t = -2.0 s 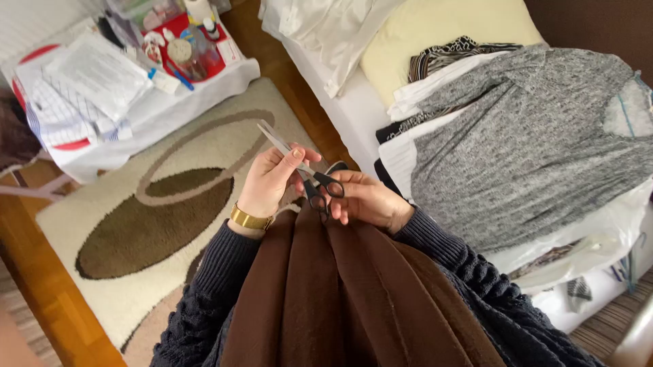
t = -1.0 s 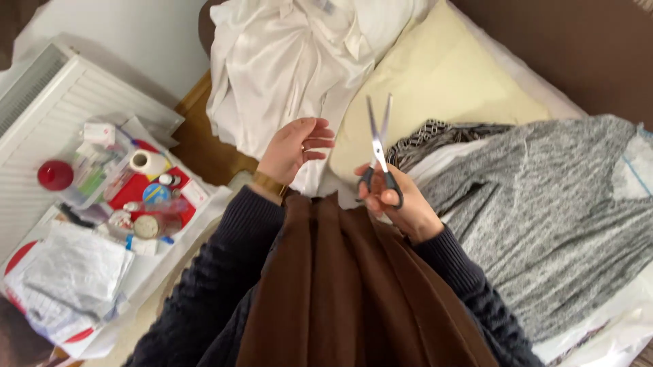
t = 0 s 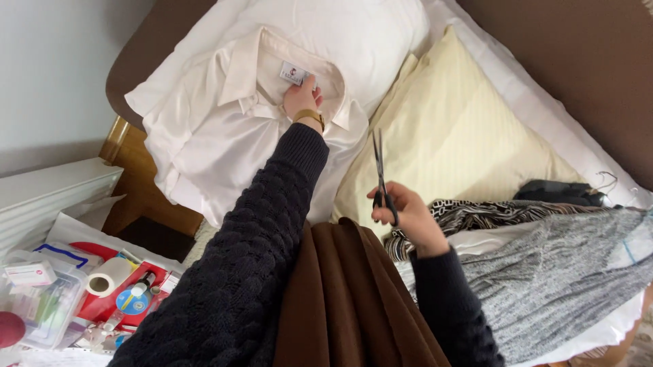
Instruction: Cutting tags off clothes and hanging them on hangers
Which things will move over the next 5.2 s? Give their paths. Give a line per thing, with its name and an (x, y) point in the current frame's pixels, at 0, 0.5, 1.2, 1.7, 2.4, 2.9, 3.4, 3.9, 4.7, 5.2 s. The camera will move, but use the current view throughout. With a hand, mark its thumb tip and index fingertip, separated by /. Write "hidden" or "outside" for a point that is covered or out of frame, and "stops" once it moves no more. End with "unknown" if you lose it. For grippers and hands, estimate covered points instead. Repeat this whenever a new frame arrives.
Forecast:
black-handled scissors: (383, 186) (341, 140) (329, 140) (326, 136) (325, 132) (327, 133) (327, 133) (328, 131) (340, 131) (357, 142)
white satin blouse: (240, 133) (229, 128) (225, 129) (225, 134) (224, 136) (223, 136) (222, 135) (221, 136) (227, 130) (227, 130)
white brand label with red logo: (292, 73) (273, 74) (261, 84) (261, 90) stops
small grey printed care label: (305, 80) (291, 85) (281, 99) (286, 104) (291, 110) (294, 112) (298, 118) (301, 121) (294, 120) hidden
left hand: (315, 76)/(312, 84) (295, 87)/(292, 82) (277, 97)/(277, 103) (283, 103)/(286, 104) (293, 109)/(287, 119) (296, 111)/(288, 120) (300, 116)/(293, 125) (306, 116)/(302, 119) (298, 121)/(285, 121) (292, 73)/(308, 97)
right hand: (368, 216)/(372, 195) (343, 166)/(341, 156) (338, 171)/(335, 157) (330, 167)/(329, 152) (331, 163)/(329, 148) (333, 165)/(334, 151) (334, 165)/(335, 149) (334, 169)/(332, 148) (343, 158)/(340, 151) (358, 170)/(356, 161)

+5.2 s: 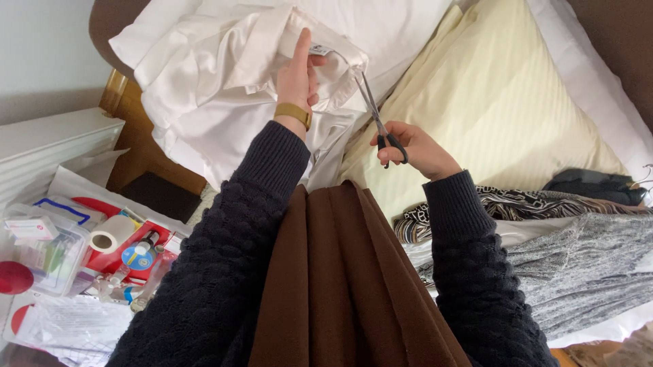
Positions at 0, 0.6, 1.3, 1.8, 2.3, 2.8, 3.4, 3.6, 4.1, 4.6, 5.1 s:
black-handled scissors: (379, 122) (356, 125) (338, 123) (333, 122) (333, 122) (340, 123) (345, 124) (344, 122) (338, 119) (336, 119) (333, 117)
white satin blouse: (235, 92) (229, 90) (217, 106) (216, 111) (217, 111) (219, 110) (217, 113) stops
white brand label with red logo: (319, 50) (292, 66) (285, 83) (286, 88) (289, 91) (296, 91) (300, 93) (302, 92) (295, 87) (295, 92) (300, 98)
left hand: (307, 30)/(324, 63) (305, 61)/(308, 74) (288, 80)/(298, 87) (288, 89)/(298, 95) (290, 95)/(299, 102) (298, 95)/(304, 106) (303, 98)/(306, 98) (305, 102)/(303, 92) (298, 99)/(297, 75) (305, 105)/(296, 83) (307, 111)/(294, 83)
right hand: (377, 157)/(375, 145) (362, 159)/(359, 148) (348, 165)/(343, 150) (341, 163)/(338, 147) (340, 162)/(338, 143) (347, 164)/(351, 144) (347, 163)/(357, 147) (353, 164)/(356, 145) (348, 164)/(348, 145) (343, 165)/(344, 145) (342, 161)/(340, 143)

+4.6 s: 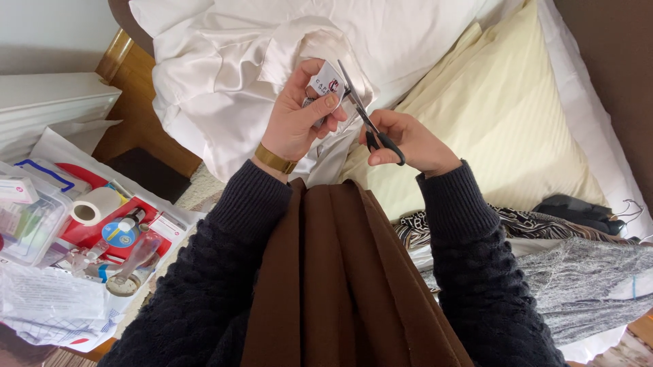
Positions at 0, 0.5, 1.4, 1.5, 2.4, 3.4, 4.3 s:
black-handled scissors: (364, 115) (363, 112) (361, 112) (361, 112) (363, 113) (363, 113) (418, 116)
white brand label with red logo: (328, 83) (331, 89) (335, 96) (336, 97) (345, 105) (345, 108) (311, 101)
left hand: (339, 96)/(331, 73) (340, 102)/(330, 73) (344, 111)/(333, 83) (344, 112)/(334, 82) (351, 121)/(341, 84) (353, 124)/(344, 88) (315, 106)/(314, 97)
right hand: (366, 161)/(367, 142) (366, 157)/(364, 139) (364, 158)/(367, 138) (363, 159)/(366, 138) (360, 163)/(359, 134) (355, 162)/(356, 130) (394, 149)/(403, 130)

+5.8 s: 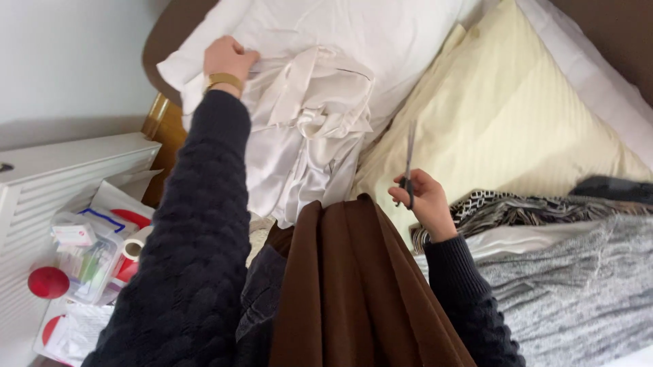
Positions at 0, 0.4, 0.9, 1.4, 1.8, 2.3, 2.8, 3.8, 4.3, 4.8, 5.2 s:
black-handled scissors: (408, 171) (407, 158) (410, 167) (395, 159) (362, 136) (349, 126) (344, 124) (432, 208) (455, 330) outside outside
white satin blouse: (286, 127) (315, 95) (315, 95) (315, 95) (278, 102) (260, 105) (256, 108) (288, 120) stops
white brand label with red logo: hidden hidden hidden (327, 97) (309, 108) (308, 111) (308, 112) hidden hidden hidden hidden
left hand: (257, 56)/(246, 57) (297, 87)/(290, 71) (359, 77)/(353, 85) (341, 92)/(342, 94) (323, 103)/(325, 106) (322, 107)/(323, 109) (323, 108)/(324, 111) (294, 171)/(292, 171) (354, 272)/(351, 270) outside outside
right hand: (390, 190)/(396, 184) (388, 177)/(396, 171) (392, 185)/(402, 181) (381, 178)/(388, 171) (361, 157)/(364, 156) (345, 145)/(351, 142) (339, 141)/(346, 137) (418, 233)/(421, 221) (427, 351)/(437, 335) outside outside

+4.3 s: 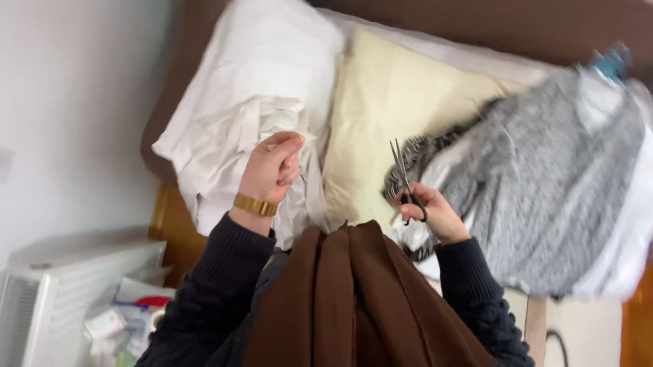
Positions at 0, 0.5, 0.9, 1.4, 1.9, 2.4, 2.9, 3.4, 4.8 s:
black-handled scissors: (405, 185) (495, 314) outside outside outside outside outside outside outside
left hand: (301, 139)/(297, 135) (459, 218)/(462, 218) (583, 326)/(590, 330) outside outside outside outside outside outside
right hand: (396, 209)/(400, 200) (454, 326)/(463, 314) outside outside outside outside outside outside outside

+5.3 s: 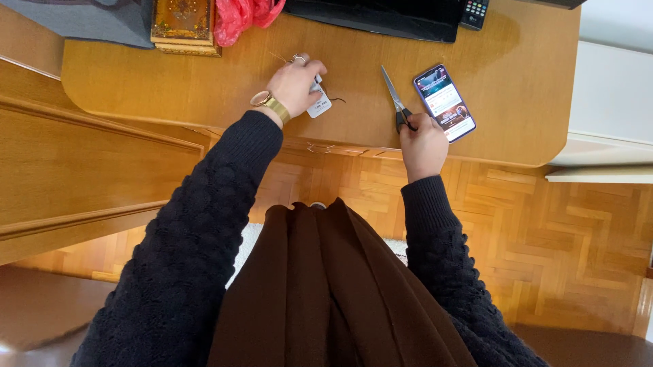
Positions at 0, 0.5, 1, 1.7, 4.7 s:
black-handled scissors: (398, 104) (394, 102) (382, 123) hidden hidden
left hand: (317, 94)/(322, 74) (304, 87)/(303, 51) (208, 185)/(195, 159) outside unknown
right hand: (410, 127)/(411, 123) (409, 125)/(409, 121) (343, 133)/(342, 133) outside unknown

